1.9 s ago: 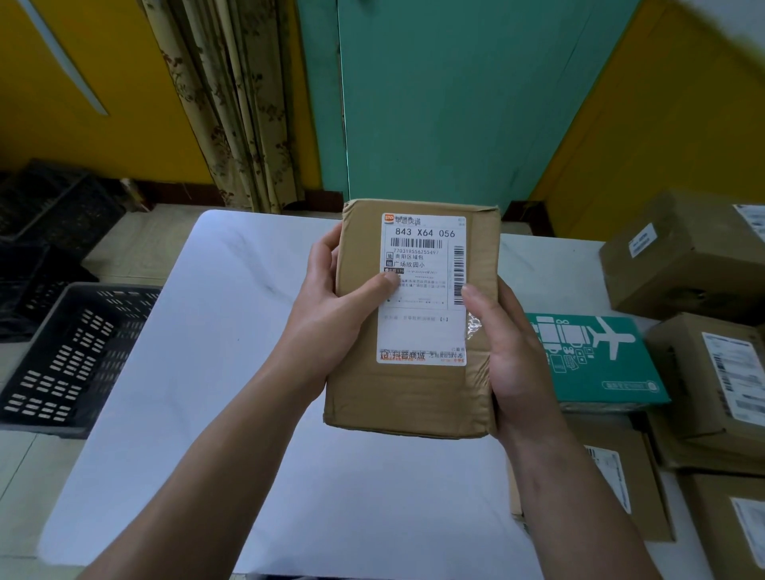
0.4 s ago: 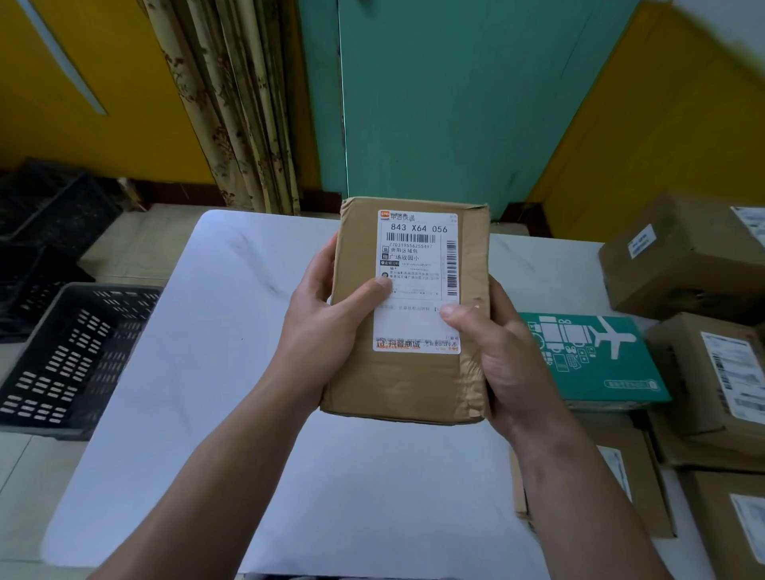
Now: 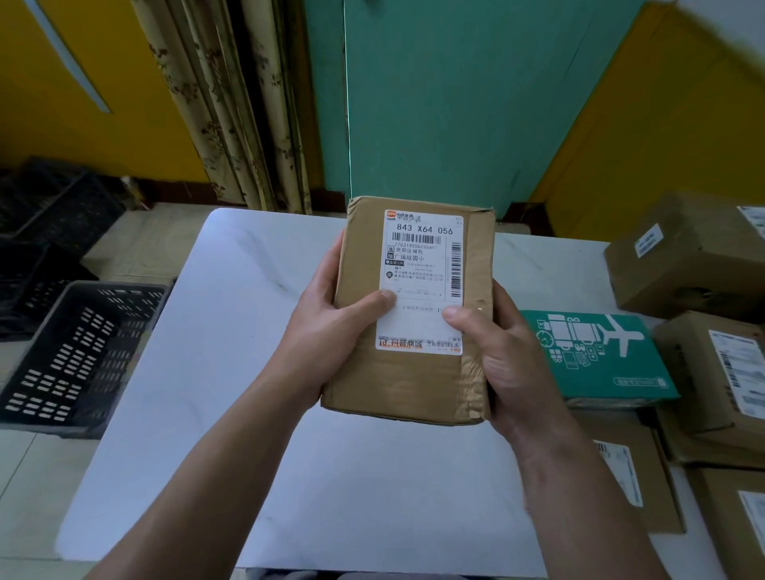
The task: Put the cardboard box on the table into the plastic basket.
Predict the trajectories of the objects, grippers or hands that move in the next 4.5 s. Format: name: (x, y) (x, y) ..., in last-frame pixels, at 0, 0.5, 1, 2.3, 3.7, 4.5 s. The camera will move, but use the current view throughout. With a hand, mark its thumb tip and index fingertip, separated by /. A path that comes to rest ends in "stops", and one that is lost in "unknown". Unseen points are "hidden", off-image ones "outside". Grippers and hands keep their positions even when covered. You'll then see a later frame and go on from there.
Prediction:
worn taped cardboard box with orange-logo label: (411, 310) (363, 317) (323, 332) (344, 511) outside outside
left hand: (388, 292)/(363, 227) (338, 304)/(302, 248) (300, 323)/(279, 250) (300, 550)/(257, 450) outside outside
right hand: (443, 311)/(445, 269) (394, 317)/(409, 278) (350, 346)/(366, 298) (376, 549)/(385, 459) outside (37, 327)/(60, 319)

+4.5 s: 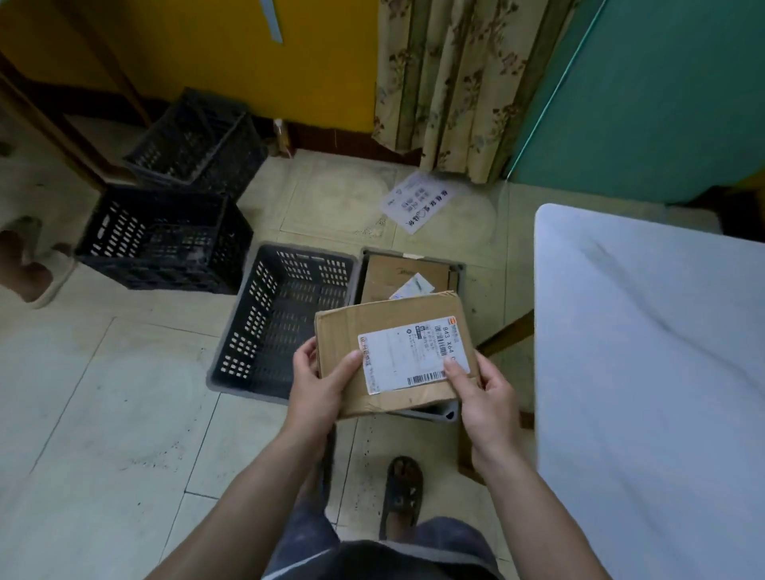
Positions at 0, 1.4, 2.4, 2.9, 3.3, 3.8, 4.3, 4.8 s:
worn taped cardboard box with orange-logo label: (396, 354) (379, 397) (380, 391) (381, 387) (383, 385) (379, 385) (380, 378) (385, 389)
left hand: (360, 351)/(323, 334) (354, 395)/(343, 381) (362, 385)/(350, 377) (364, 367)/(346, 369) (367, 389)/(371, 378) (363, 402)/(371, 376) (367, 387)/(373, 368) (383, 324)/(387, 314)
right hand: (444, 362)/(450, 349) (405, 406)/(410, 405) (416, 381)/(413, 390) (408, 379)/(410, 386) (406, 381)/(422, 380) (393, 394)/(393, 381) (394, 392)/(391, 376) (408, 322)/(410, 318)

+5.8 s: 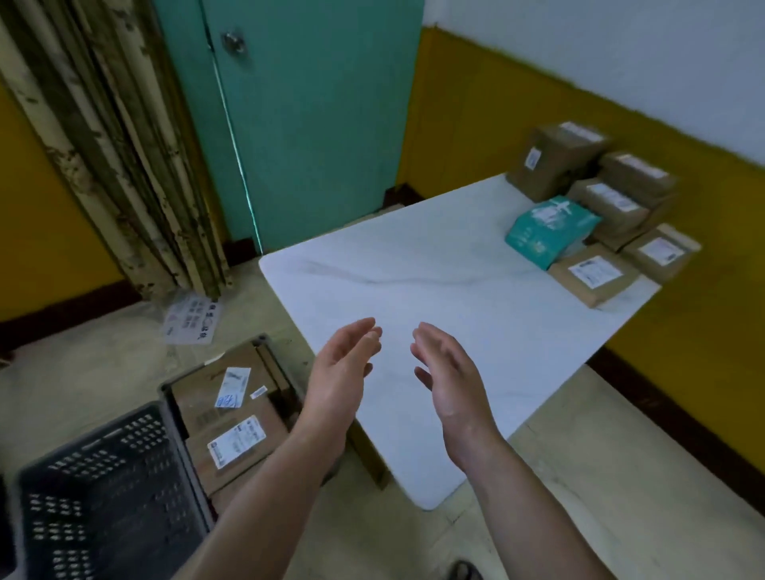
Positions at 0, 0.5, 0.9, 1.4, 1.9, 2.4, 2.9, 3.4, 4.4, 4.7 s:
flat brown mailer box with white label: (594, 274) (594, 274) (594, 274) (594, 274) (595, 273) (597, 278) (609, 261) (595, 218) (588, 188) (593, 185)
left hand: (375, 331)/(378, 318) (642, 336)/(640, 325) (689, 314)/(688, 306) (642, 257)/(633, 255) (603, 271)/(572, 280) (608, 282)/(601, 281) (623, 254)/(604, 252) (609, 192)/(574, 194) (593, 148)/(561, 129) (597, 145)/(567, 127)
right hand: (418, 332)/(415, 320) (677, 345)/(658, 332) (725, 321)/(706, 313) (685, 249)/(674, 250) (638, 248)/(632, 247) (633, 259)/(624, 256) (648, 256)/(640, 251) (650, 231)/(623, 226) (613, 151)/(605, 134) (617, 149)/(607, 130)

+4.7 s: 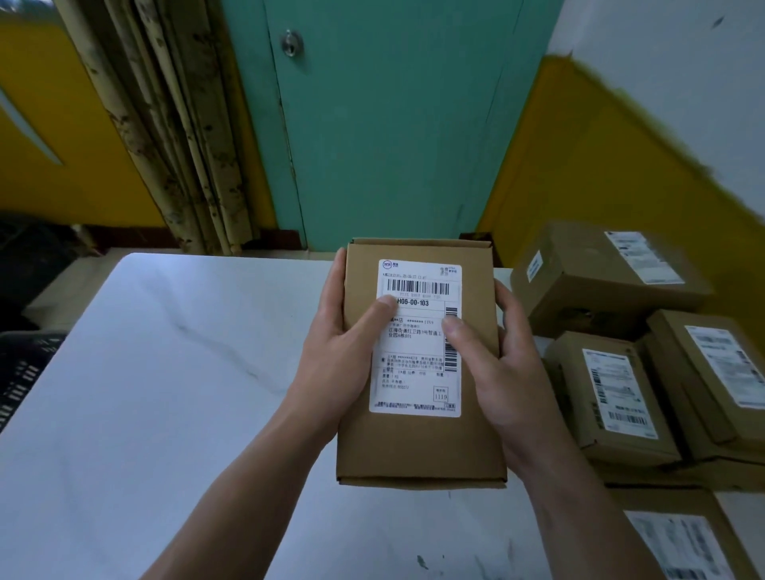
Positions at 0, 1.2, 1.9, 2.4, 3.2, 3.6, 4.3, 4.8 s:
flat brown mailer box with white label: (421, 361) (426, 366) (427, 358) (427, 356) (425, 335) (422, 335) (421, 326) (423, 324)
left hand: (388, 297)/(349, 241) (395, 311)/(361, 253) (389, 322)/(360, 251) (390, 318)/(360, 257) (392, 320)/(353, 247) (387, 317)/(350, 251) (395, 324)/(357, 260) (387, 337)/(352, 264)
right hand: (445, 320)/(476, 276) (450, 330)/(478, 285) (454, 324)/(477, 280) (451, 331)/(477, 281) (448, 324)/(475, 274) (442, 336)/(471, 280) stops

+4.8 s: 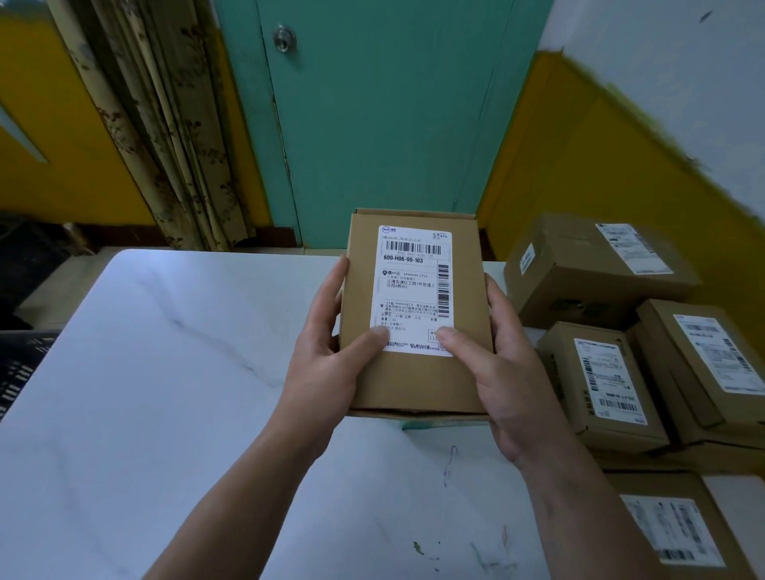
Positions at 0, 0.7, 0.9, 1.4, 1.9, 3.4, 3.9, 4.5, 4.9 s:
flat brown mailer box with white label: (417, 312) (399, 311) (398, 312) (391, 313) (347, 343) outside outside outside outside
left hand: (382, 324)/(347, 253) (363, 321)/(331, 263) (363, 344)/(334, 265) (349, 329)/(323, 275) (310, 342)/(287, 295) outside outside outside outside
right hand: (438, 326)/(465, 273) (423, 331)/(458, 275) (424, 333)/(455, 274) (415, 338)/(443, 280) (370, 359)/(404, 311) outside outside outside outside

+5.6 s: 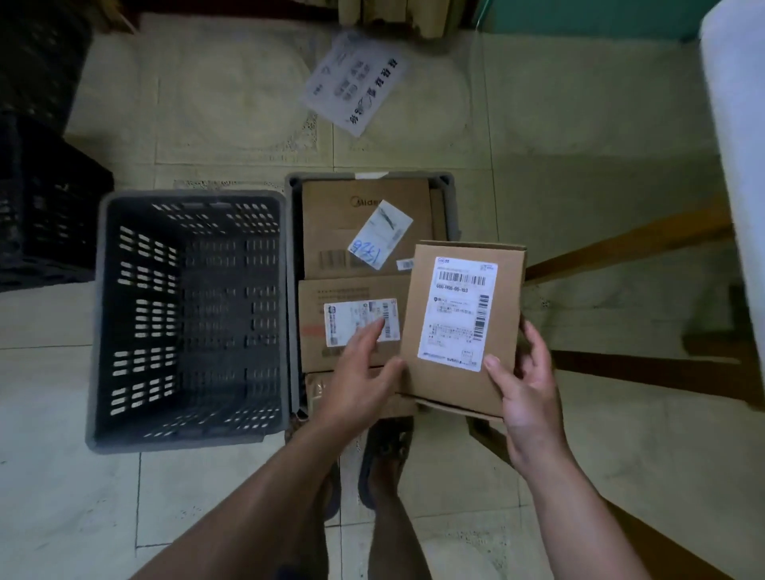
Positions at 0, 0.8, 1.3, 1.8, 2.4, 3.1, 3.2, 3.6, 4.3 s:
flat brown mailer box with white label: (461, 328) (453, 330) (450, 325) (450, 331) (445, 333) (430, 325) (428, 325) (429, 323) (432, 314)
left hand: (405, 352)/(381, 308) (405, 375)/(400, 328) (405, 375)/(400, 328) (408, 377)/(400, 329) (409, 378)/(401, 329) (409, 378)/(401, 330) (408, 379)/(401, 330) (409, 379)/(400, 329) (411, 361)/(402, 323)
right hand: (483, 356)/(521, 319) (456, 349)/(475, 327) (446, 346)/(466, 329) (443, 353)/(469, 342) (448, 347)/(465, 345) (434, 344)/(440, 325) (434, 340)/(439, 322) (434, 331)/(439, 315) (436, 329)/(441, 319)

